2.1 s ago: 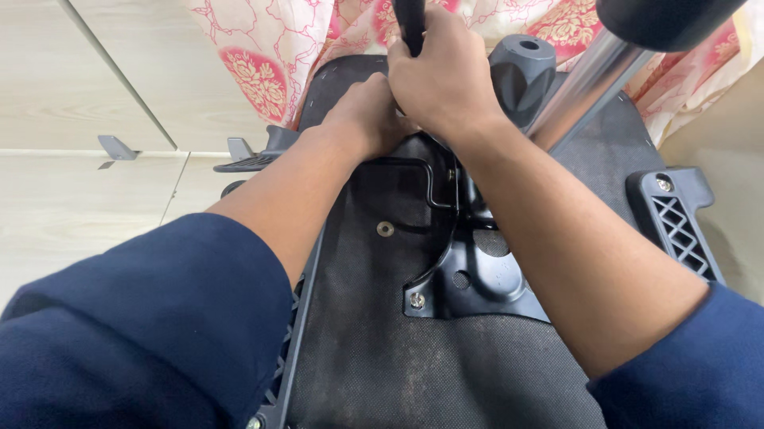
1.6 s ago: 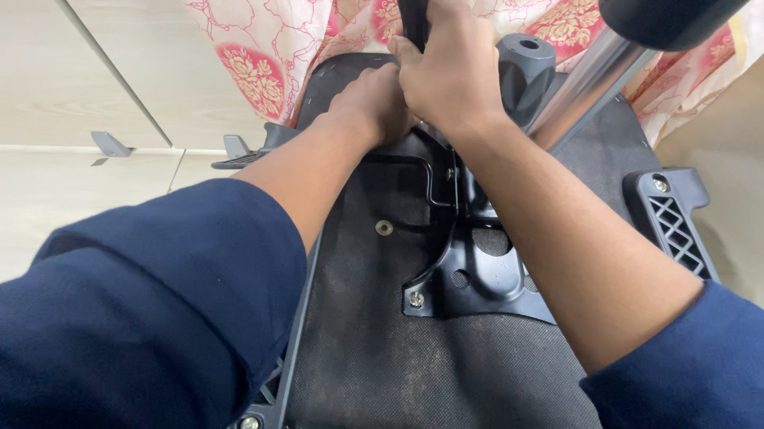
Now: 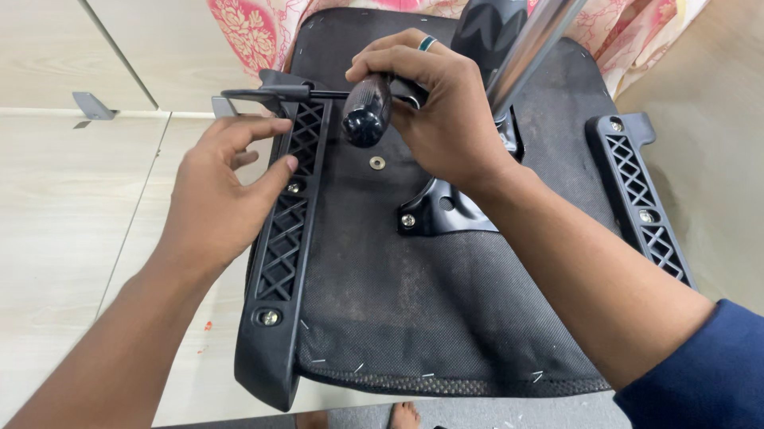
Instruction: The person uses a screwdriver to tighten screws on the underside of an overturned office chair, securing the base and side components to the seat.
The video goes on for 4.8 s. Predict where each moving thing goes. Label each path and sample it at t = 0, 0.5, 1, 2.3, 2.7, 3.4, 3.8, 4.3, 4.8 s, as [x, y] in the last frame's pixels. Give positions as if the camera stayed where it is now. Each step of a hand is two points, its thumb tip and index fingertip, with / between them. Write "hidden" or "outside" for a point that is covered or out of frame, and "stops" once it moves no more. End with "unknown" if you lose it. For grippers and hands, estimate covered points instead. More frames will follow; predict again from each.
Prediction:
black-handled screwdriver: [371, 107] [294, 117] [287, 171] [291, 208] [285, 230] [327, 224] [301, 260] [291, 234] [322, 240]
left hand: [296, 165]/[288, 130] [289, 204]/[308, 247] [294, 218]/[308, 252] [293, 230]/[319, 243] [303, 228]/[324, 252] [297, 230]/[313, 249] [298, 213]/[311, 225] [306, 202]/[312, 212] [274, 260]/[268, 257]
right hand: [367, 101]/[353, 75] [304, 160]/[295, 126] [248, 215]/[249, 204] [253, 282]/[252, 251] [246, 309]/[246, 267] [278, 294]/[276, 262] [272, 332]/[251, 283] [252, 308]/[258, 274] [250, 294]/[256, 271]

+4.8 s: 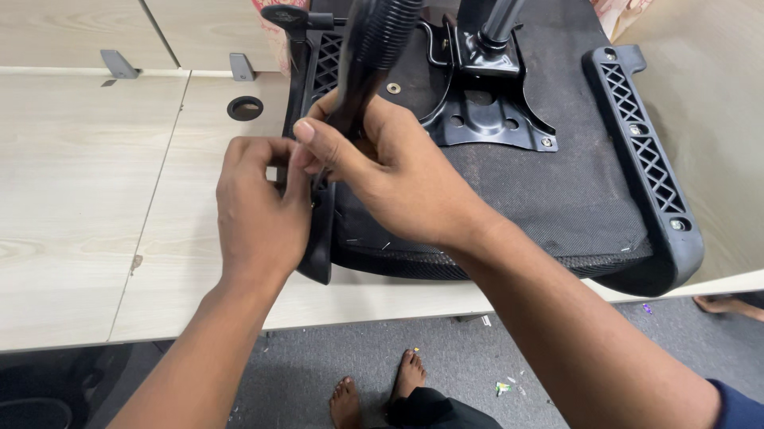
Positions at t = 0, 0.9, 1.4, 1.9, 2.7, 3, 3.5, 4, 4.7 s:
black-handled screwdriver: [358, 89] [349, 93] [335, 85] [328, 92] [310, 104] [305, 125] [318, 89] [291, 102] [277, 95]
left hand: [303, 157]/[295, 162] [297, 213]/[302, 207] [308, 217]/[303, 207] [301, 223]/[299, 207] [315, 221]/[306, 209] [320, 225]/[306, 216] [290, 162]/[311, 190] [289, 93]/[313, 104] [304, 97]/[330, 105]
right hand: [302, 127]/[300, 129] [301, 117]/[312, 136] [281, 125]/[299, 145] [275, 134]/[285, 140] [273, 163]/[283, 164] [269, 177]/[256, 141] [275, 140]/[276, 127] [273, 154]/[261, 129] [251, 156]/[257, 110]

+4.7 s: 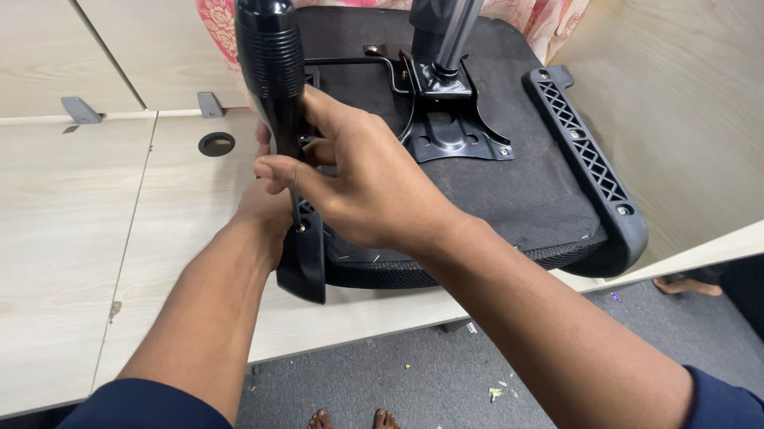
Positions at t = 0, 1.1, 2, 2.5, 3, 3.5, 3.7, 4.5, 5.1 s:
black-handled screwdriver: [282, 117] [293, 129] [297, 138] [291, 138] [286, 140] [300, 124] [296, 121] [278, 127] [284, 122]
left hand: [291, 122]/[314, 127] [299, 138]/[300, 123] [294, 150]/[304, 182] [296, 144]/[315, 150] [296, 145]/[329, 125] [293, 138]/[303, 175] [292, 138]/[305, 178] [290, 142]/[306, 190] [296, 144]/[307, 197]
right hand: [262, 169]/[263, 131] [272, 179]/[262, 149] [304, 184]/[336, 4] [300, 180]/[310, 49] [287, 182]/[289, 45] [285, 162]/[308, 15] [286, 169]/[298, 18] [282, 129]/[261, 3] [271, 144]/[271, 15]

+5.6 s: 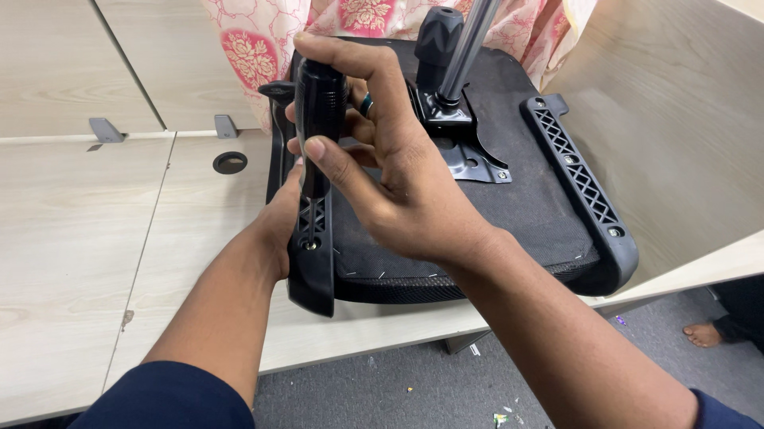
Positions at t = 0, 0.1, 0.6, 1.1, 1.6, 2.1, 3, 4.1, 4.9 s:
black-handled screwdriver: [319, 141] [328, 143] [328, 137] [310, 114] [320, 131] [321, 136] [338, 137] [331, 152] [326, 133]
left hand: [306, 150]/[350, 176] [295, 156]/[352, 186] [286, 167]/[319, 191] [283, 161]/[293, 192] [288, 163]/[295, 201] [346, 185]/[352, 207] [335, 214]/[331, 213] stops
right hand: [314, 150]/[319, 53] [316, 153]/[328, 53] [319, 157]/[329, 55] [295, 144]/[307, 31] [300, 153]/[319, 47] [318, 163]/[330, 34] [331, 162]/[330, 38] [304, 181]/[311, 60] [320, 163]/[312, 49]

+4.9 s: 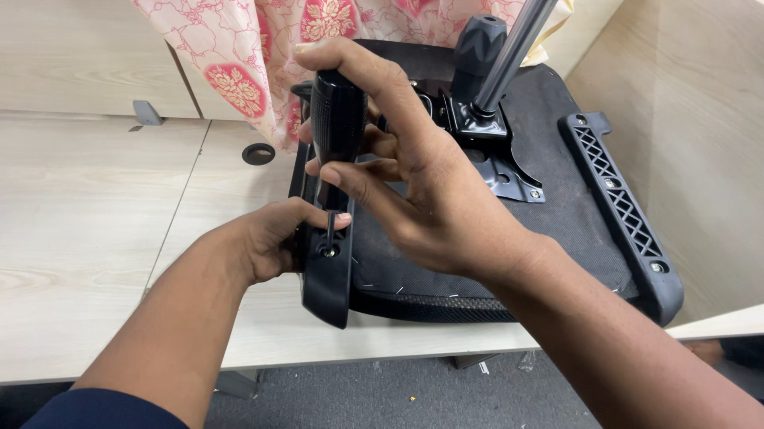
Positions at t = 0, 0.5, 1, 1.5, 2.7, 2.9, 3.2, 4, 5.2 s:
black-handled screwdriver: [337, 153] [406, 134] [410, 67] [376, 42] [353, 26] [357, 25] [357, 23] [350, 31] [380, 22]
left hand: [345, 224]/[339, 225] [340, 203]/[342, 216] [330, 163]/[340, 183] [339, 165]/[341, 175] [344, 159]/[347, 185] [343, 159]/[346, 184] [344, 160]/[345, 186] [341, 158]/[342, 188] [313, 116]/[335, 155]
right hand: [329, 184]/[323, 62] [376, 147]/[421, 38] [398, 60]/outside [364, 40]/outside [342, 45]/outside [348, 41]/outside [343, 42]/outside [337, 54]/outside [385, 44]/outside

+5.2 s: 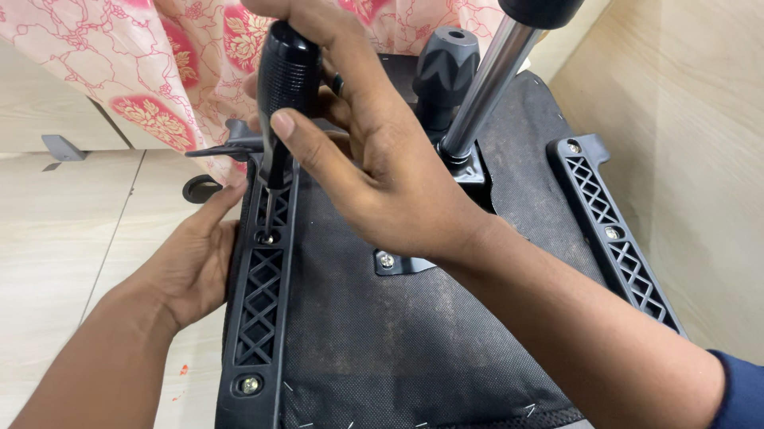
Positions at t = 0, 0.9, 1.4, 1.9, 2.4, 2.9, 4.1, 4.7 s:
black-handled screwdriver: [282, 125] [309, 126] [320, 133] [327, 156] [341, 200] [345, 233] [392, 79] [386, 61]
left hand: [247, 186]/[284, 224] [286, 184]/[299, 212] [289, 183]/[296, 214] [286, 180]/[298, 212] [288, 181]/[303, 206] [286, 182]/[304, 203] [244, 113]/[284, 145] [268, 118]/[276, 135]
right hand: [296, 152]/[290, 30] [288, 147]/[301, 44] [298, 154]/[317, 59] [299, 166]/[334, 82] [312, 203]/[370, 143] [317, 230]/[385, 191] [392, 54]/[441, 1] [382, 34]/outside

